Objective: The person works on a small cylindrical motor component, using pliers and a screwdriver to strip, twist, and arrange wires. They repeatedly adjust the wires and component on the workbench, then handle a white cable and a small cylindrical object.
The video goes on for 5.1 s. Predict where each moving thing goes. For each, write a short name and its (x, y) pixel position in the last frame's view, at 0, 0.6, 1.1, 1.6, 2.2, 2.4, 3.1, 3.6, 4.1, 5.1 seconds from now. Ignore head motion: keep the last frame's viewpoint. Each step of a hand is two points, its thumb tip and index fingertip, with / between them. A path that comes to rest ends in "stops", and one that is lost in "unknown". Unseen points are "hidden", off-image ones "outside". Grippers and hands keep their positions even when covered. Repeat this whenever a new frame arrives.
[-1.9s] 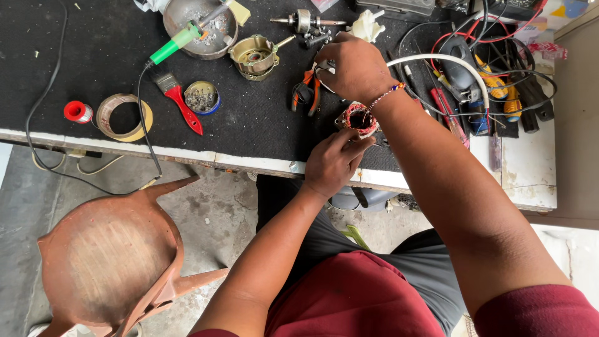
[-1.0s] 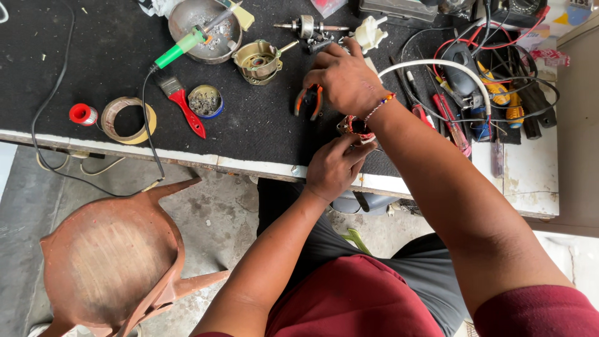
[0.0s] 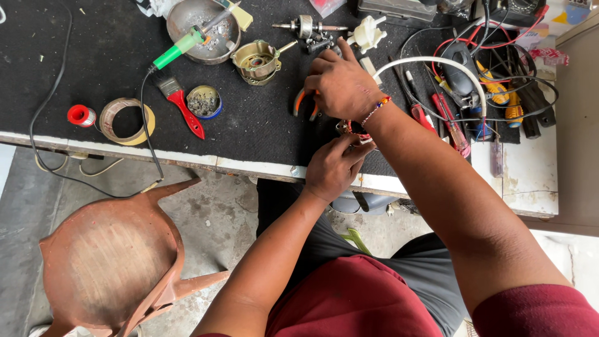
orange-handled long-nose pliers: (307, 95) (302, 100) (313, 76) (450, 111) (434, 184) (436, 189) (408, 197) (400, 185) (401, 177) (404, 176)
motor stator with copper windings: (355, 130) (358, 130) (361, 130) (362, 124) stops
left hand: (363, 151)/(374, 144) (362, 152)/(367, 149) (364, 150)/(372, 144) (366, 150)/(374, 145) (370, 150)/(376, 144) (372, 149)/(377, 145) (372, 150)/(378, 145) (368, 144)/(374, 139) (367, 144)/(372, 138) (375, 144)/(376, 142)
right hand: (314, 99)/(309, 93) (312, 110)/(289, 91) (324, 106)/(306, 58) (466, 145)/(497, 113) (469, 205)/(435, 184) (460, 223)/(436, 184) (395, 213)/(388, 190) (393, 204)/(395, 178) (390, 191)/(397, 165) (395, 191)/(399, 166)

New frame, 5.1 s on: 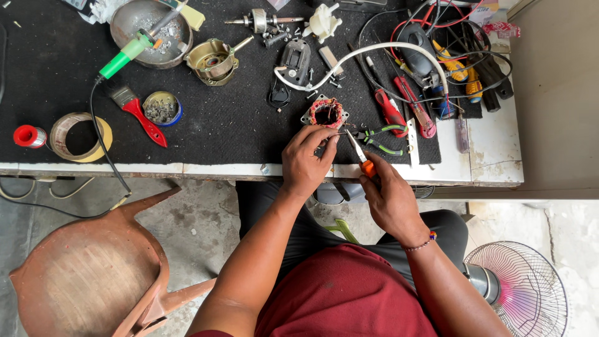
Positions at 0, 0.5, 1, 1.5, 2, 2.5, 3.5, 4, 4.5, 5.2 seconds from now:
right hand: (364, 178)/(366, 153) (359, 177)/(359, 155) (358, 179)/(359, 150) (358, 181)/(358, 148) (351, 176)/(352, 146) (355, 178)/(359, 145) stops

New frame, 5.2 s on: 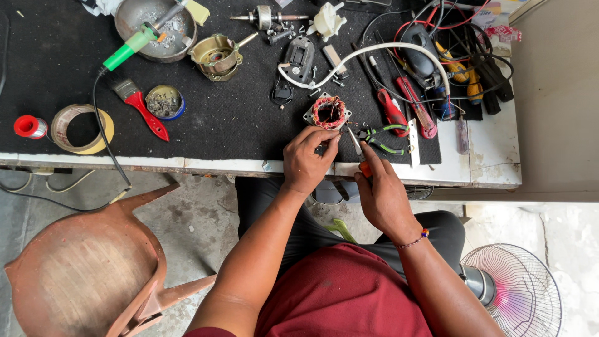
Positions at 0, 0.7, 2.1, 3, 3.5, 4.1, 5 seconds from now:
orange-handled long-nose pliers: (362, 162) (362, 162) (415, 118) (417, 136) stops
right hand: (359, 174)/(364, 141) (360, 174)/(362, 141) (413, 138)/(421, 106) (350, 140)/(351, 132) (349, 143)/(351, 135) (353, 142)/(354, 136) (390, 122)/(394, 110)

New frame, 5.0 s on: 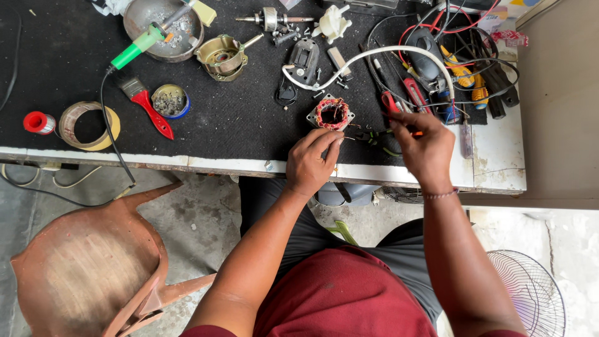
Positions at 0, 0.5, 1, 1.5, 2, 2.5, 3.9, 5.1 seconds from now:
short thin pale wire sleeve: (350, 139) (349, 138) (349, 139) (346, 139) (347, 140) (349, 139) (350, 132) (340, 130)
left hand: (340, 138)/(345, 133) (340, 137)/(344, 132) (340, 137)/(345, 134) (327, 138)/(334, 128) (337, 139)/(337, 132) (339, 137)/(341, 129) (336, 137)/(330, 124) (334, 132)/(335, 126)
right hand: (395, 125)/(399, 113) (374, 118)/(373, 106) (354, 143)/(353, 142) (356, 140)/(354, 142) (357, 141)/(353, 140) (361, 140)/(359, 139) (358, 137)/(353, 138) (339, 135)/(345, 125)

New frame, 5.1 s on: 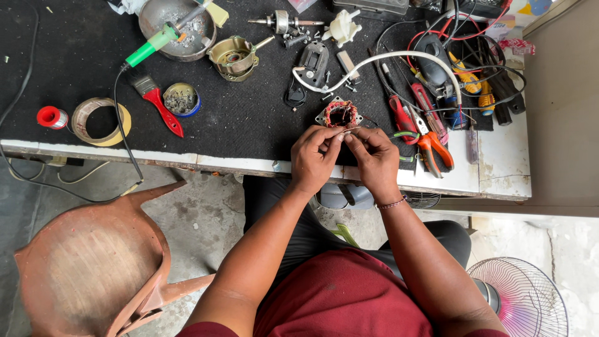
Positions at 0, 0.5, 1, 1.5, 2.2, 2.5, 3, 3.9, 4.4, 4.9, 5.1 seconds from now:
right hand: (346, 136)/(352, 127) (352, 133)/(353, 132) (352, 135)/(353, 133) (353, 135)/(353, 134) (355, 136)/(355, 133) (354, 137)/(355, 131) (355, 134)/(357, 134) (355, 137)/(357, 135) (361, 141)/(363, 139) stops

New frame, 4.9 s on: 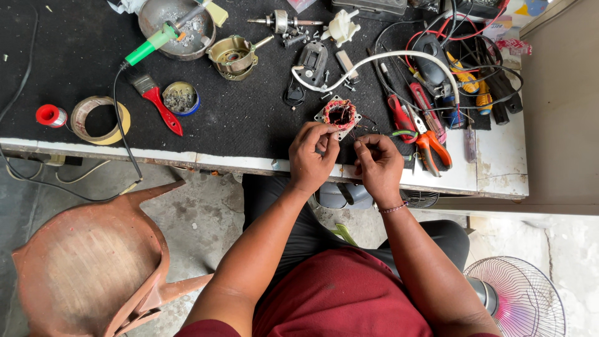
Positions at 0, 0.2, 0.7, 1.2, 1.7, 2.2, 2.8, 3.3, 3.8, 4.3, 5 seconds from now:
motor stator with copper windings: (339, 115) (342, 117) (342, 117) (342, 117) (342, 117) (350, 121) (348, 117) stops
short thin pale wire sleeve: (342, 128) (339, 124) (304, 123) (298, 126) (292, 128) hidden hidden hidden hidden hidden hidden
left hand: (333, 132)/(336, 130) (332, 128)/(334, 126) (296, 125)/(296, 121) (322, 139)/(325, 125) (358, 132)/(365, 120) (347, 113)/(347, 113) (346, 106)/(348, 99) (347, 103)/(349, 99) (344, 104)/(348, 101) (336, 109)/(338, 104) (339, 106)/(342, 101)
right hand: (359, 146)/(360, 146) (357, 142)/(358, 142) (356, 143)/(358, 141) (355, 145)/(357, 143) (370, 153)/(370, 137) (369, 153)/(369, 137) (368, 152)/(367, 136) (367, 152)/(367, 138) stops

